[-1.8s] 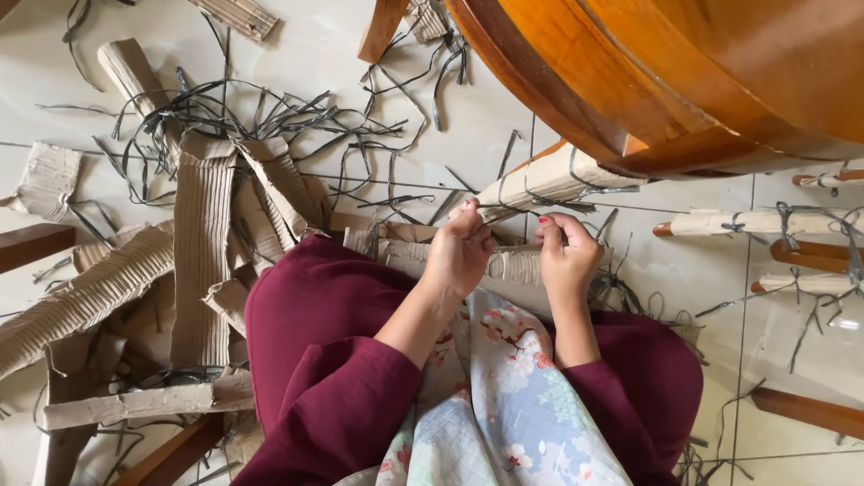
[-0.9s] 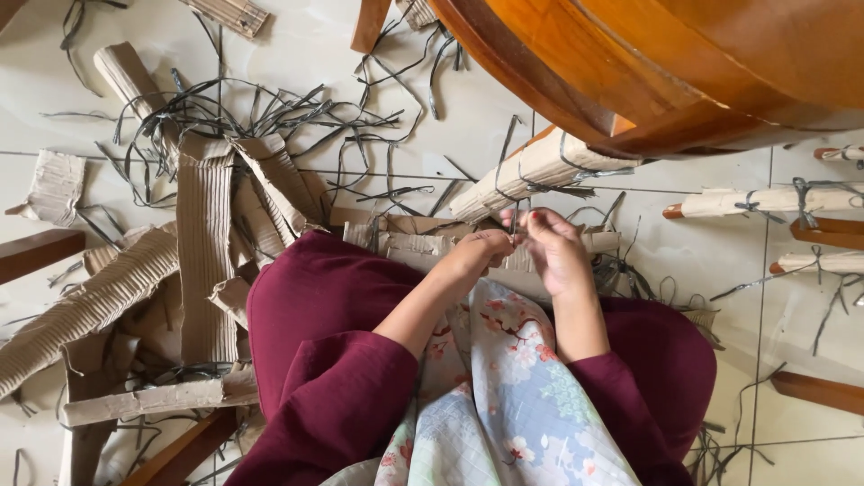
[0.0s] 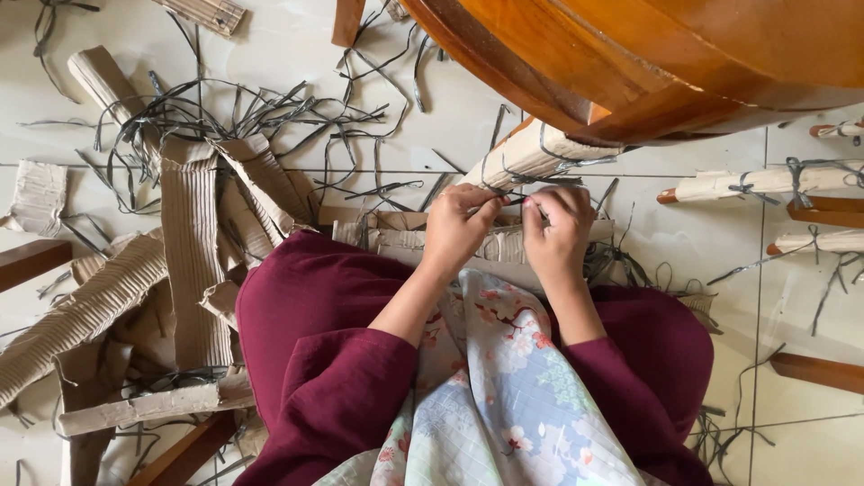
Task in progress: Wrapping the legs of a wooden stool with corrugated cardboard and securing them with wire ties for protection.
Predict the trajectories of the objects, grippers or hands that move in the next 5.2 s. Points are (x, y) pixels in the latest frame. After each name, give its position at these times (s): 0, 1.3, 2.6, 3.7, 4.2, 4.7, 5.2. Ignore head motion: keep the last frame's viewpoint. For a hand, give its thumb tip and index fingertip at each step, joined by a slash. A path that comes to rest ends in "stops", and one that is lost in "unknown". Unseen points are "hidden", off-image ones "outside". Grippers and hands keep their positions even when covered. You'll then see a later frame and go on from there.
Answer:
left hand: (500, 203)/(504, 198) (510, 202)/(520, 201) (490, 196)/(491, 193) (494, 210)/(480, 204) stops
right hand: (529, 200)/(524, 204) (540, 218)/(537, 204) (515, 205)/(506, 210) (508, 209)/(501, 201) (510, 204)/(506, 202) (511, 210)/(506, 204) (521, 200)/(520, 200)

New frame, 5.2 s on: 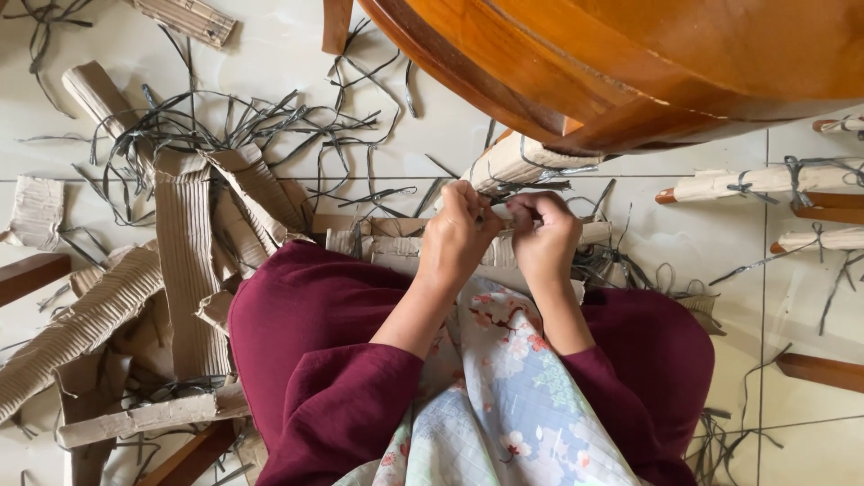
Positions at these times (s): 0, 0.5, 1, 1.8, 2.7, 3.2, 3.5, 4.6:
dark grey tie strip: (497, 197) (461, 203) stops
dark grey tie strip: (373, 196) (373, 196) (373, 196) (392, 196) (474, 254) (481, 240) (493, 255) (494, 204)
left hand: (485, 213)/(467, 203) (464, 259)/(451, 230) (524, 329)/(497, 321) (495, 339)/(494, 328) (451, 219)/(467, 219) (496, 212)/(508, 234) (491, 235)/(491, 259) (449, 173)/(442, 188)
right hand: (512, 201)/(511, 201) (509, 218)/(519, 215) (402, 240)/(397, 233) (393, 187)/(390, 192) (506, 283)/(508, 282) (480, 272)/(486, 238) (523, 284)/(522, 275) (558, 209)/(555, 204)

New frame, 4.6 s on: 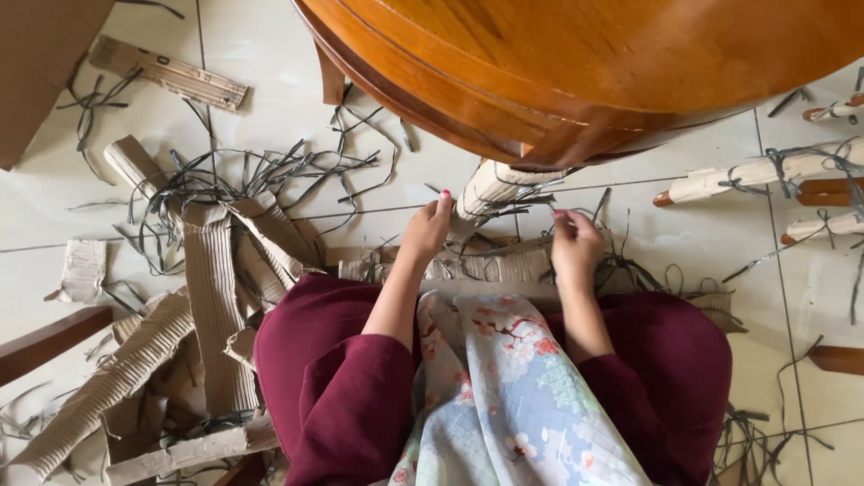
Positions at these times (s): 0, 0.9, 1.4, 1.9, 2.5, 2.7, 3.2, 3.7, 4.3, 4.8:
dark grey tie strip: (497, 216) (445, 241) (459, 257) (461, 257) (479, 252) (478, 254) (480, 248) (474, 246) (465, 241) (455, 249)
left hand: (449, 190)/(447, 206) (419, 204)/(425, 212) (463, 273)/(471, 287) (448, 266)/(457, 236) (473, 250)/(468, 244) (473, 251)/(476, 253) (477, 253)/(479, 255) (467, 253)/(474, 252) (462, 254)/(467, 248) (440, 242)/(451, 246)
right hand: (559, 216)/(555, 211) (489, 227)/(484, 229) (465, 242)/(454, 254) (485, 268)/(479, 273) (486, 276)/(474, 276) (491, 283)/(478, 271) (489, 252)/(486, 229) (478, 257)/(477, 252) (477, 235)/(477, 240) (515, 250)/(513, 246)

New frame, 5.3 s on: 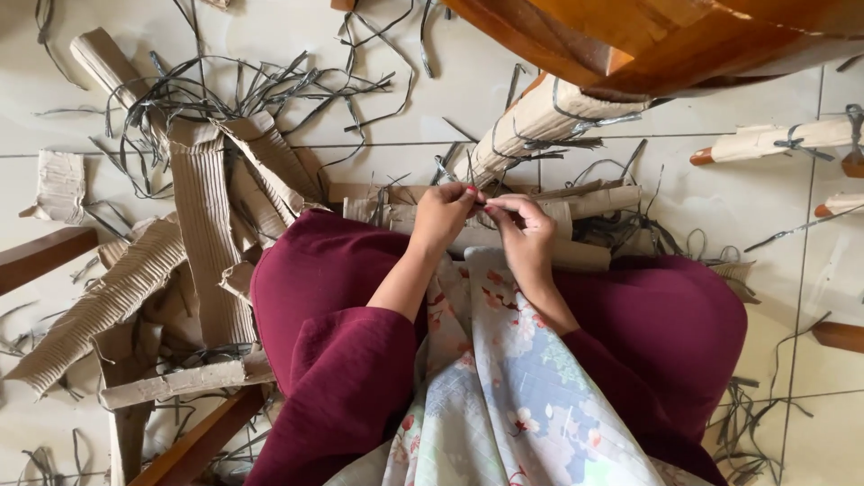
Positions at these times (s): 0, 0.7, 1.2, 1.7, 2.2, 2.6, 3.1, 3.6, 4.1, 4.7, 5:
left hand: (472, 189)/(481, 195) (467, 186)/(477, 193) (476, 195)/(475, 199) (474, 200)/(480, 207) (472, 190)/(482, 198) (454, 175)/(466, 185) (471, 174)/(482, 181) (480, 193)/(483, 196) (476, 197)/(482, 198) (462, 186)/(473, 193) (432, 156)/(447, 162)
right hand: (479, 206)/(484, 201) (492, 183)/(498, 185) (500, 195)/(510, 183) (516, 188)/(516, 191) (524, 212)/(523, 215) (534, 215)/(531, 221) (496, 234)/(500, 233) (499, 177)/(499, 173) (497, 200)/(507, 180) (533, 202)/(528, 197) (505, 193)/(502, 198)

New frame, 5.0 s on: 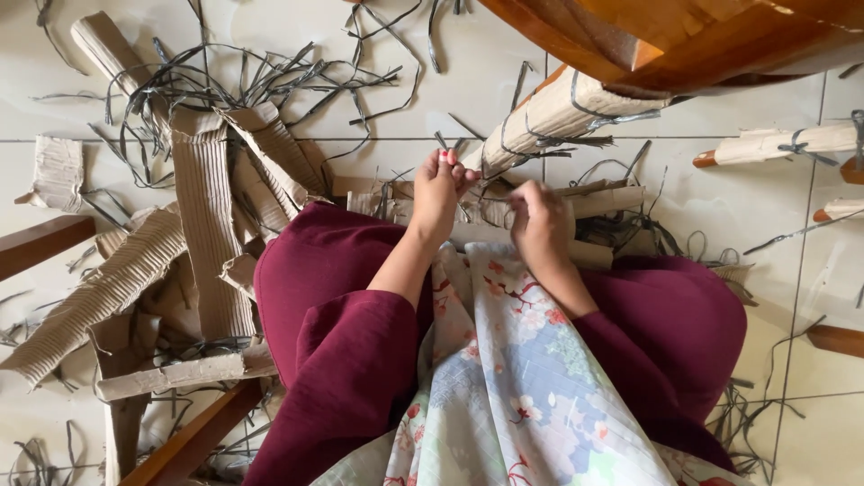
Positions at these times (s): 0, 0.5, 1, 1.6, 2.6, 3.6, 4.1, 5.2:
dark grey tie strip: (483, 190) (489, 188) (509, 184) (499, 189) (494, 175) (500, 179) (501, 181) (486, 176)
left hand: (438, 153)/(453, 160) (478, 173)/(473, 179) (503, 179)/(500, 179) (501, 174)/(502, 170) (497, 182)/(492, 174) (502, 180)/(495, 177) (500, 179)/(499, 177) (497, 175)/(483, 141)
right hand: (510, 193)/(506, 198) (525, 170)/(514, 175) (525, 192)/(520, 190) (492, 207)/(491, 207) (496, 176)/(507, 168) (504, 178)/(506, 175) (499, 191)/(506, 184) (480, 197)/(483, 194)

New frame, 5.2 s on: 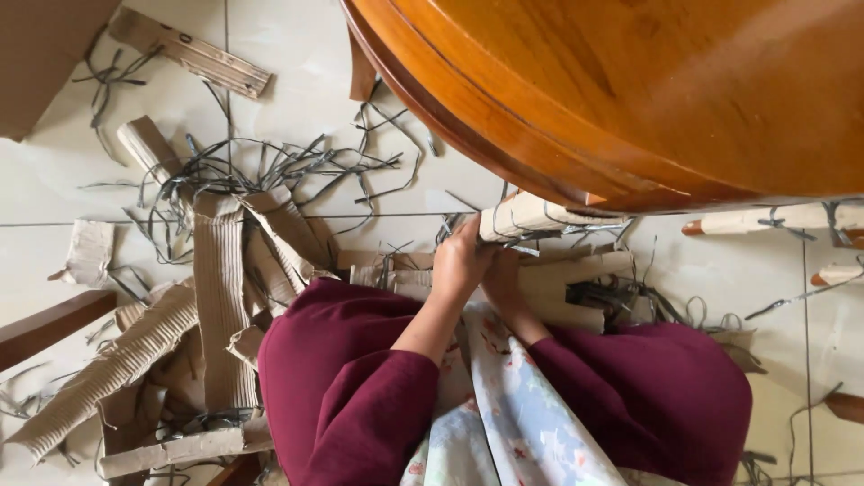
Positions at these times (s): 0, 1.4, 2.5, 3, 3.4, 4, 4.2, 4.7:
dark grey tie strip: (486, 246) (503, 231) (490, 224) stops
dark grey tie strip: (419, 153) (419, 153) (419, 153) (419, 153) (413, 171) (521, 283) (500, 282) (514, 270)
left hand: (495, 249)/(481, 217) (518, 230)/(507, 204) (492, 278)/(475, 243) (512, 350)/(485, 317) (550, 349)/(521, 345) (489, 285)/(479, 281) (498, 302)/(494, 269) (451, 217)/(464, 226)
right hand: (481, 265)/(484, 261) (504, 233)/(505, 222) (523, 265)/(554, 237) (425, 260)/(417, 248) (400, 221)/(403, 215) (538, 267)/(538, 273) (504, 287)/(506, 289) (567, 315)/(562, 310)

